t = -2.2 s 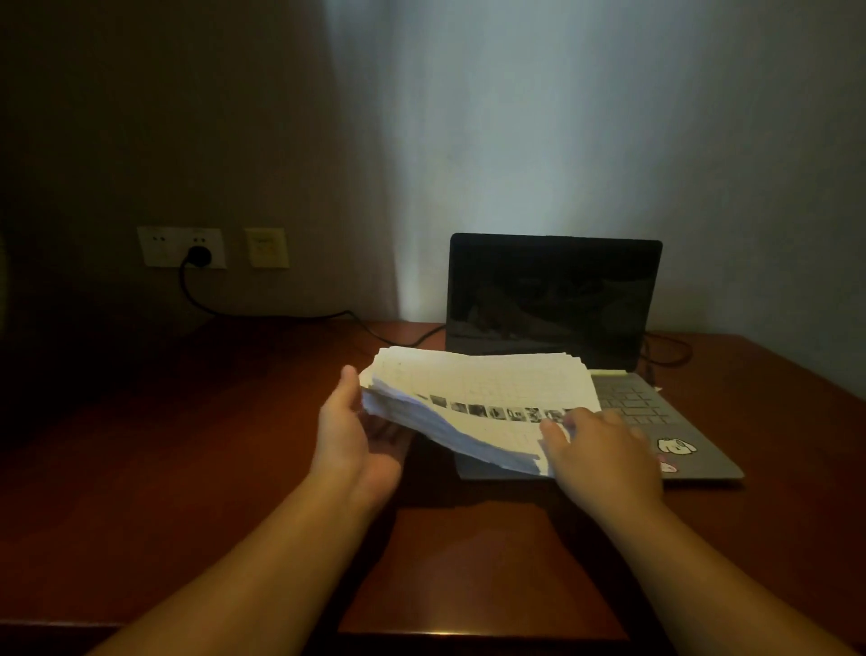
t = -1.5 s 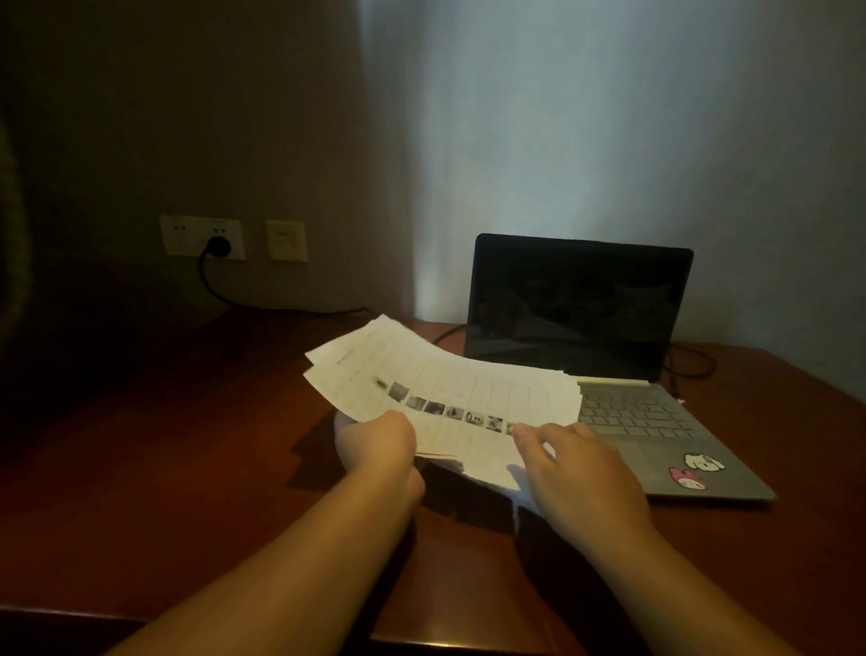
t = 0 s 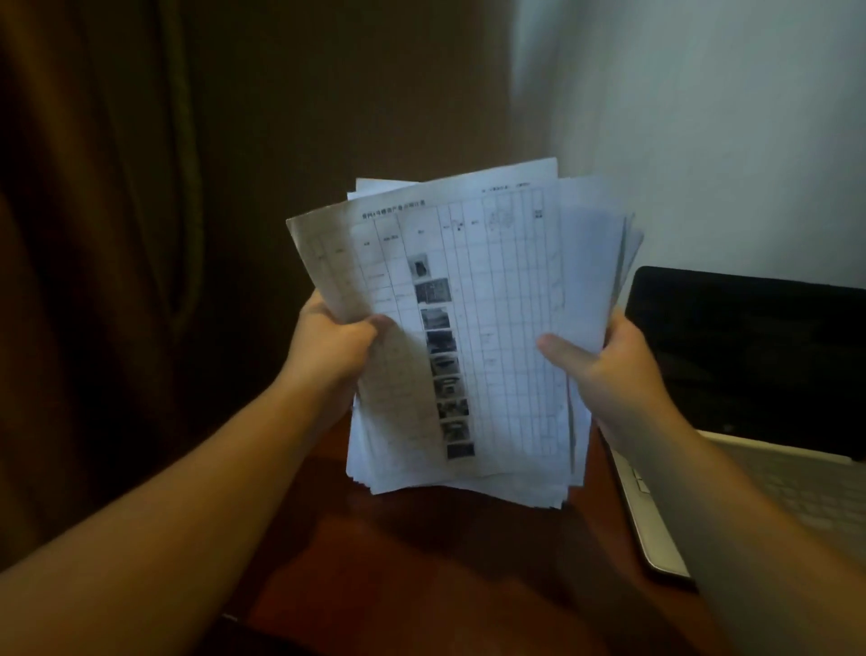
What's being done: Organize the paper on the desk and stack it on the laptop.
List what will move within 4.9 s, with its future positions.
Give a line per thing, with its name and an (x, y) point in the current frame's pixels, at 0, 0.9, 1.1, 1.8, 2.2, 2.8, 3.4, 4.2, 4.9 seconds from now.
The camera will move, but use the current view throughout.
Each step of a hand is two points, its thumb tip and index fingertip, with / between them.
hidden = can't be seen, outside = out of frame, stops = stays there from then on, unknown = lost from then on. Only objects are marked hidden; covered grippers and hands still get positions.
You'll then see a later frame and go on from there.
stack of printed paper: (460, 338) (480, 338) (477, 347) (480, 345) (481, 341) (492, 351) (484, 353) (487, 345) (494, 347)
left hand: (383, 316)/(374, 278) (424, 310)/(388, 276) (418, 355)/(387, 317) (419, 377)/(404, 344) (422, 389)/(414, 355) (429, 400)/(414, 352) (430, 405)/(422, 370) (425, 371)/(398, 332) (439, 383)/(428, 343)
right hand: (535, 332)/(563, 301) (531, 357)/(554, 325) (522, 384)/(541, 353) (522, 394)/(525, 361) (520, 388)/(523, 361) (531, 403)/(544, 362) (520, 403)/(536, 382) (525, 397)/(535, 379) (529, 401)/(548, 369)

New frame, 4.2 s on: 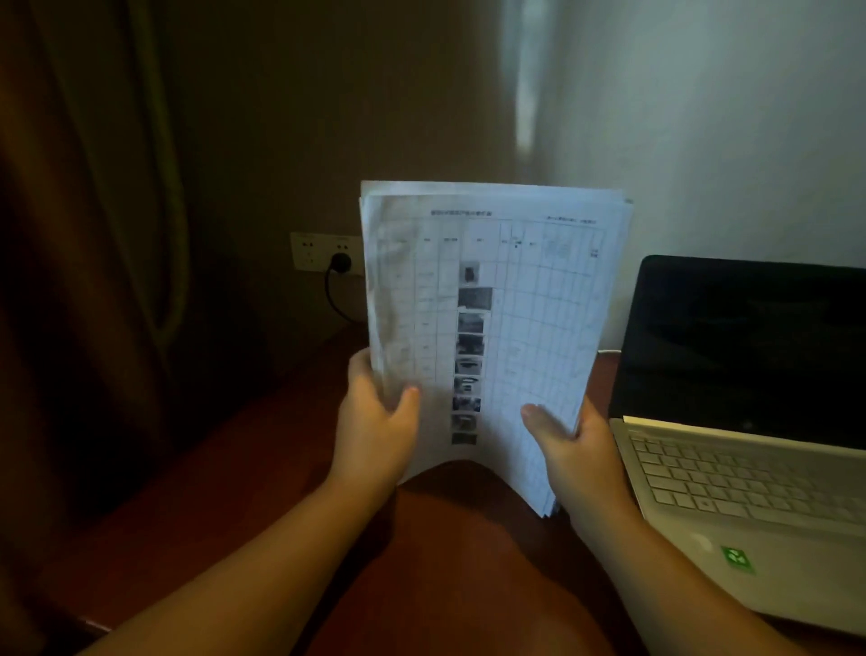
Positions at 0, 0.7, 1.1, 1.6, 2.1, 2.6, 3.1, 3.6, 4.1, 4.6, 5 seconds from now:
stack of printed paper: (480, 349) (489, 350) (492, 341) (443, 342) (463, 355) (497, 404) (482, 411) (482, 413) (485, 416) (494, 390) (523, 402)
left hand: (415, 380)/(385, 339) (431, 392)/(417, 349) (431, 389)/(419, 338) (409, 403)/(384, 356) (447, 424)/(419, 395) (388, 361)/(383, 343) (367, 404)/(349, 366) (372, 383)/(346, 346) (377, 408)/(356, 367) (384, 372)/(370, 339) (347, 375)/(370, 389)
right hand: (524, 404)/(535, 385) (529, 407)/(548, 372) (536, 395)/(557, 358) (562, 406)/(542, 385) (524, 416)/(538, 384) (593, 417)/(605, 374) (571, 427)/(591, 381) (566, 417)/(587, 380) (571, 425)/(577, 392) (589, 403)/(592, 373) (601, 430)/(605, 415)

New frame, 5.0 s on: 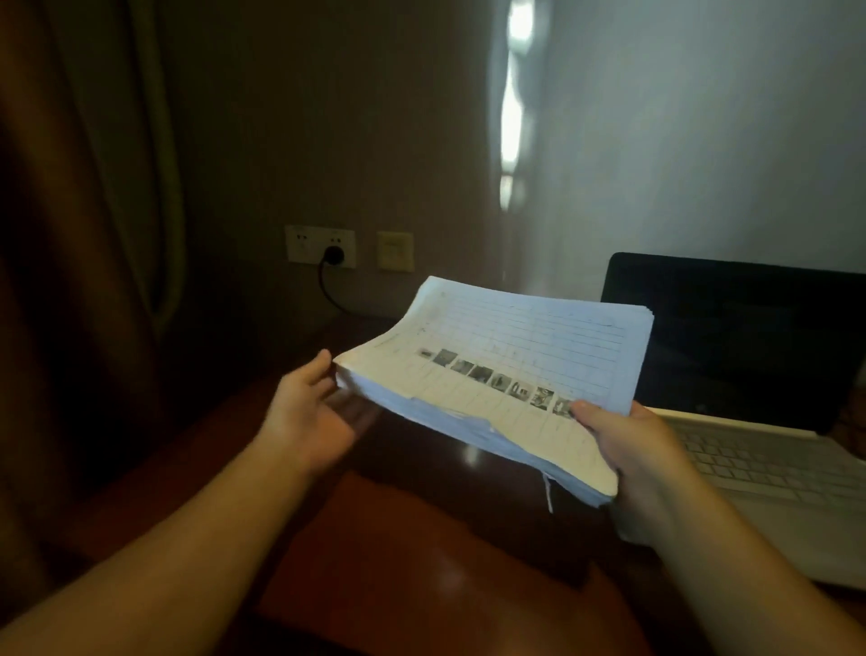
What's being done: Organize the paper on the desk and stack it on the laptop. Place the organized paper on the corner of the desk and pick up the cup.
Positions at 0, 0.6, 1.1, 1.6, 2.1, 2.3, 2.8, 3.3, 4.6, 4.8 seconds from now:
stack of printed paper: (501, 379) (460, 386) (443, 337) (454, 347) (454, 336) (436, 323) (334, 404) (304, 436) (238, 434) (238, 434)
left hand: (342, 352)/(363, 367) (419, 417)/(387, 379) (389, 345)/(369, 277) (399, 373)/(379, 317) (390, 358)/(368, 311) (366, 336)/(344, 294) (253, 406)/(246, 381) (213, 447)/(197, 426) (576, 351)/(583, 312) (590, 306)/(588, 270)
right hand: (568, 404)/(573, 392) (498, 425)/(516, 412) (514, 384)/(533, 340) (510, 396)/(525, 364) (507, 382)/(516, 343) (479, 367)/(492, 337) (349, 444)/(358, 420) (289, 476)/(295, 457) (586, 356)/(598, 348) (610, 331)/(607, 323)

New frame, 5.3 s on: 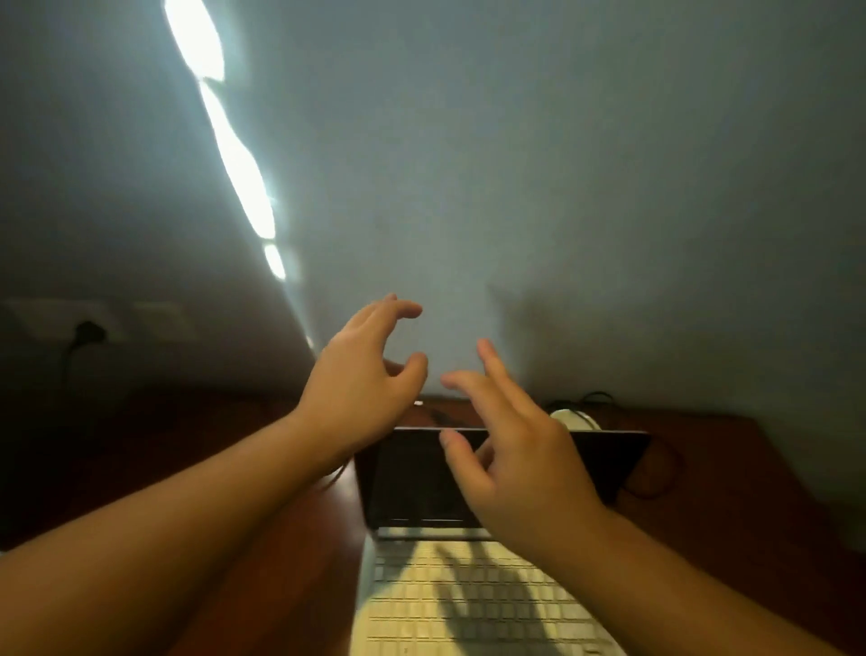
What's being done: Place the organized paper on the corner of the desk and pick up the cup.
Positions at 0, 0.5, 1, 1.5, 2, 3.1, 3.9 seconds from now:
white cup: (575, 422) (575, 422) (575, 437) (570, 440) (581, 420) (790, 435) (769, 428)
black power cable: (656, 473) (656, 473) (600, 422) (617, 408) stops
left hand: (429, 349)/(422, 300) (590, 356)/(580, 344) (557, 408)/(541, 416) (555, 413)/(552, 410) (577, 385)/(575, 394) (777, 424)/(767, 412) (758, 424)/(735, 397)
right hand: (437, 433)/(434, 382) (667, 385)/(645, 373) (608, 435)/(602, 440) (562, 470)/(575, 405) (579, 450)/(580, 387) (775, 453)/(792, 412) (753, 445)/(784, 407)

